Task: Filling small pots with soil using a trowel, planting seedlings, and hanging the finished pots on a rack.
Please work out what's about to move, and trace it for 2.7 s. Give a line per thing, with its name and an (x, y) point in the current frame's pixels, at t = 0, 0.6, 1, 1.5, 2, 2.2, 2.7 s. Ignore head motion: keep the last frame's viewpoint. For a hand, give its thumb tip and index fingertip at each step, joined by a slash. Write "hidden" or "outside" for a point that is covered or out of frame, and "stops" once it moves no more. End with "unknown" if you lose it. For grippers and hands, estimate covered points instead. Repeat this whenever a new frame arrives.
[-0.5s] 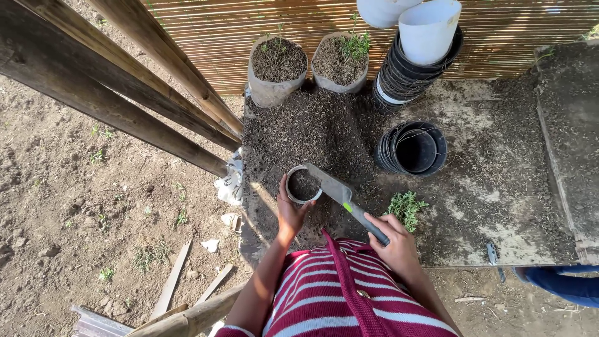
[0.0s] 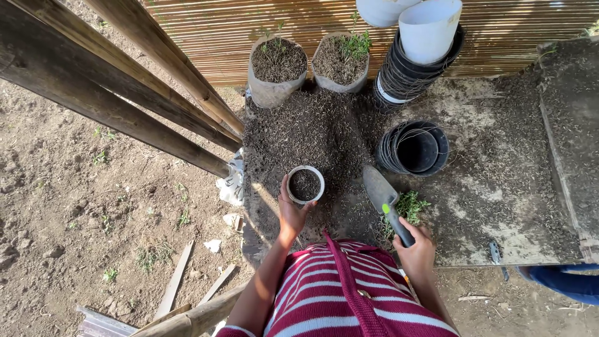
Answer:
gray garden trowel with green accent: (386, 205) (365, 200) (348, 206) (335, 204) (369, 198) (386, 210) (360, 198)
right hand: (394, 239)/(401, 219) (381, 233)/(385, 216) (369, 241)/(368, 221) (364, 233)/(349, 218) (394, 232)/(389, 212) (404, 242)/(407, 221) (379, 229)/(381, 213)

